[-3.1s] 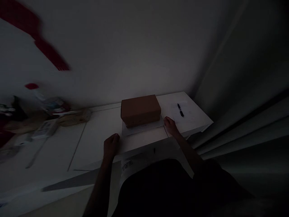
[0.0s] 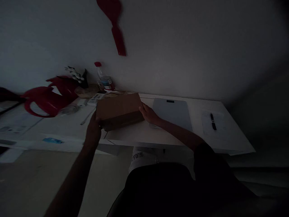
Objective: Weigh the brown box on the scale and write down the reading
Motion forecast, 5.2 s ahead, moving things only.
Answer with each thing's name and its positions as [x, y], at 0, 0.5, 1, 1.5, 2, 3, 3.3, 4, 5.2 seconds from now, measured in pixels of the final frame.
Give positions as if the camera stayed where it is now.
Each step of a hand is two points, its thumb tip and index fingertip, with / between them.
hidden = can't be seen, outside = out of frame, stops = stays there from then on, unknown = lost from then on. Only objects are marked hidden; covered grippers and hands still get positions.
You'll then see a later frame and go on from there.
brown cardboard box: [120, 112] [120, 113] [121, 113] [172, 109] stops
black pen: [213, 121] [213, 121] [213, 121] [213, 121] [212, 118] [211, 112] [218, 114] stops
right hand: [138, 107]/[136, 103] [138, 108]/[136, 104] [139, 108]/[139, 104] [167, 107]/[162, 106] [207, 113]/[209, 114] [209, 111]/[208, 110] [209, 111]/[205, 113] [206, 113]/[207, 117] [207, 113]/[208, 118]

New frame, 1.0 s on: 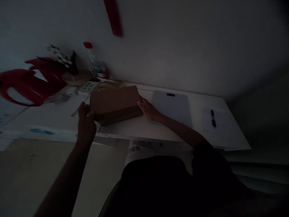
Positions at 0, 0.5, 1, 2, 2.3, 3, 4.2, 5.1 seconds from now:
brown cardboard box: [116, 105] [175, 104] stops
black pen: [213, 118] [213, 118] [213, 115] [213, 109] [220, 111] [218, 113] [218, 112] [216, 116]
right hand: [137, 101]/[137, 96] [167, 101]/[163, 100] [209, 109]/[210, 110] [211, 108]/[210, 106] [211, 107]/[206, 109] [207, 109]/[208, 114] [208, 109]/[209, 114] [211, 109]/[210, 108]

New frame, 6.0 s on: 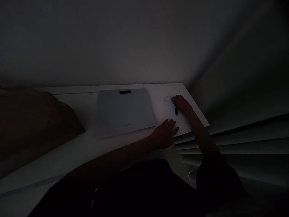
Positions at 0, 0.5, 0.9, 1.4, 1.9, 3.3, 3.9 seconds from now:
brown cardboard box: [35, 128] [35, 128] [35, 128] [34, 128] [30, 130] [87, 97] [124, 102]
left hand: [174, 140]/[178, 128] [101, 154]/[101, 136] unknown
right hand: [178, 102]/[172, 100] [141, 99]/[130, 95] [51, 114]/[53, 100] [40, 114]/[59, 102] [41, 117]/[56, 102] [114, 90]/[114, 81] [150, 100]/[148, 91]

